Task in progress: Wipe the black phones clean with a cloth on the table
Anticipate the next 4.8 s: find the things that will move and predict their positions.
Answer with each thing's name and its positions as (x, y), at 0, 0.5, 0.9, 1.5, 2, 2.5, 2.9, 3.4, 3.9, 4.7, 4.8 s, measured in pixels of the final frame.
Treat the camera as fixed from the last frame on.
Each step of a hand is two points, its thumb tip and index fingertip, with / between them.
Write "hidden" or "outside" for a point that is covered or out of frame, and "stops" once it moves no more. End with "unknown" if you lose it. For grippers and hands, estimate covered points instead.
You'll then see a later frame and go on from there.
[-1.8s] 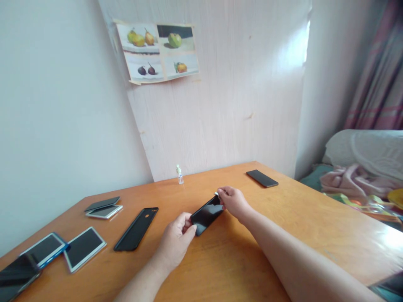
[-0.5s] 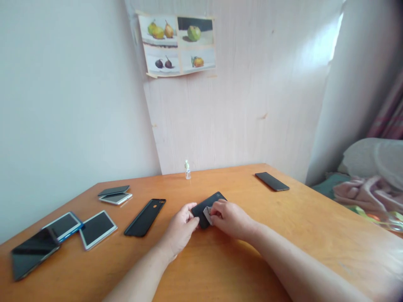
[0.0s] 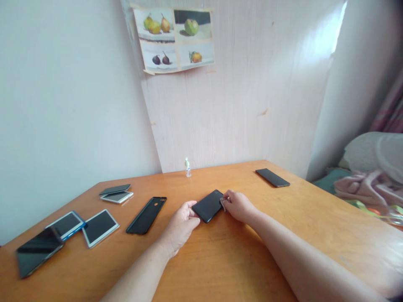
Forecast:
black smartphone: (208, 206) (207, 204) (214, 204) (213, 208) (211, 207) (213, 209) stops
small white cloth: (223, 202) (217, 203) (227, 190) (227, 189) (207, 209) (227, 193) (218, 200) (206, 209) (201, 215) (224, 196) (232, 191)
left hand: (201, 221)/(201, 205) (203, 216)/(202, 212) (204, 216)/(201, 226) (206, 220)/(203, 228) stops
right hand: (225, 201)/(225, 202) (220, 202)/(216, 203) (229, 187)/(225, 188) (229, 187)/(228, 189) (209, 204)/(208, 207) (225, 190)/(227, 195) (219, 196)/(221, 203) (209, 203)/(211, 210) (205, 207)/(207, 214) (224, 192)/(226, 199) (230, 188)/(232, 195)

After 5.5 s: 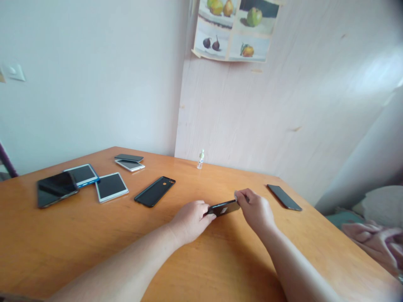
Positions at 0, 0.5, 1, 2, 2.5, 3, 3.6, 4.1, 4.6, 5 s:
small white cloth: (237, 197) (241, 196) (235, 199) (218, 208) (231, 200) (242, 198) (239, 205) stops
left hand: (214, 216)/(208, 222) (214, 217)/(208, 223) (214, 216)/(208, 222) (213, 216)/(209, 222) (213, 215)/(209, 222) (214, 215)/(208, 223) (213, 229)/(213, 215) (216, 228)/(215, 211) (215, 233)/(213, 206) (217, 237)/(213, 206)
right hand: (238, 194)/(237, 202) (241, 193)/(242, 202) (238, 195)/(238, 203) (224, 201)/(224, 209) (233, 196)/(233, 205) (245, 193)/(245, 201) (240, 204)/(239, 204) (238, 203)/(238, 207) (240, 203)/(240, 207) (240, 203)/(237, 204)

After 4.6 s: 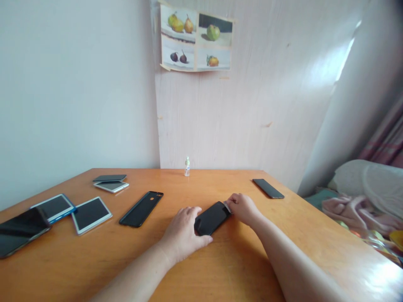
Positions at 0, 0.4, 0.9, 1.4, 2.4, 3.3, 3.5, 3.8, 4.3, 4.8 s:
black smartphone: (212, 218) (211, 219) (206, 215) (204, 214) (209, 215) stops
small white cloth: (227, 206) (228, 206) hidden hidden hidden (213, 206) (197, 216) (220, 207) (229, 209) (228, 211)
left hand: (208, 239)/(203, 213) (210, 243)/(203, 212) (206, 235)/(198, 208) (202, 232)/(193, 202) (202, 230)/(191, 198) (202, 233)/(197, 204) (202, 231)/(196, 205) (200, 233)/(197, 205) (198, 232)/(197, 208) (199, 232)/(198, 208)
right hand: (229, 203)/(230, 208) (229, 204)/(227, 205) (213, 219)/(209, 214) (205, 223)/(200, 214) (197, 225)/(192, 215) (214, 219)/(211, 210) (206, 232)/(200, 218) (219, 223)/(216, 214) (227, 221)/(226, 220) (226, 222)/(225, 220)

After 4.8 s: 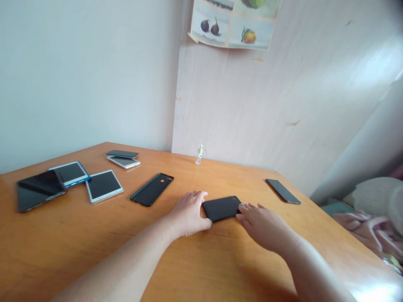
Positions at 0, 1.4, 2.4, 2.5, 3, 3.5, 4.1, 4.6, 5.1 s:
small white cloth: (241, 206) (206, 212) (210, 199) (206, 202) (206, 204) (217, 203) (210, 211) (222, 211) (232, 207)
left hand: (208, 222)/(209, 198) (197, 208)/(206, 196) (204, 192)/(202, 187) (204, 191)/(201, 186) (206, 189)/(201, 185) (206, 190)/(201, 185) (207, 191)/(203, 187) stops
right hand: (238, 217)/(235, 214) (214, 231)/(206, 213) (213, 213)/(209, 200) (209, 215)/(205, 201) (210, 224)/(206, 205) (215, 229)/(216, 206) (213, 248)/(212, 214) (219, 241)/(219, 215) (225, 229)/(226, 211)

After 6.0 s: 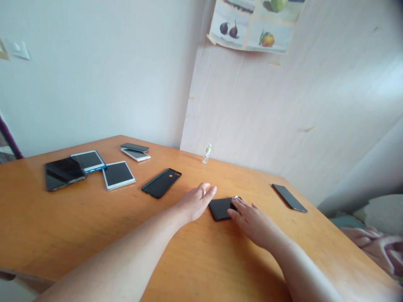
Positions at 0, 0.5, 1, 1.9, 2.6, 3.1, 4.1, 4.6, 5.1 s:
small white cloth: (236, 199) (222, 197) (223, 196) (212, 199) (228, 198) (227, 200) (227, 204) (224, 204) (215, 202)
left hand: (216, 189)/(213, 189) (212, 183)/(211, 184) (216, 189)/(210, 184) (216, 218)/(214, 187) (218, 220)/(213, 187) (214, 217)/(211, 187) (211, 214)/(210, 189) (206, 215)/(210, 190) (200, 205)/(207, 189)
right hand: (229, 213)/(230, 202) (221, 213)/(220, 199) (223, 211)/(222, 198) (216, 215)/(211, 201) (226, 212)/(224, 201) (223, 218)/(223, 203) (221, 221)/(224, 207) (221, 222)/(221, 207) (216, 226)/(214, 205)

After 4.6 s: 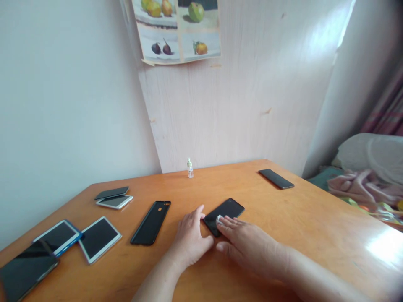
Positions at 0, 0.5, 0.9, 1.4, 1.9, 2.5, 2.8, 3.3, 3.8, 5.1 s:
small white cloth: (219, 220) (210, 223) (215, 212) (214, 206) (222, 201) (225, 199) (210, 212) (206, 216) (206, 217) (235, 207)
left hand: (207, 237)/(203, 208) (198, 230)/(200, 209) (199, 219)/(198, 206) (200, 209)/(195, 203) (200, 207)/(193, 202) (198, 206)/(190, 201) (196, 205)/(190, 200) (194, 205)/(190, 200) (195, 205)/(191, 200) (195, 205)/(196, 201)
right hand: (221, 244)/(218, 223) (218, 250)/(211, 225) (218, 236)/(213, 215) (215, 231)/(211, 210) (218, 223)/(219, 205) (221, 222)/(222, 203) (214, 235)/(208, 212) (212, 242)/(205, 217) (213, 250)/(205, 218) (231, 236)/(230, 212)

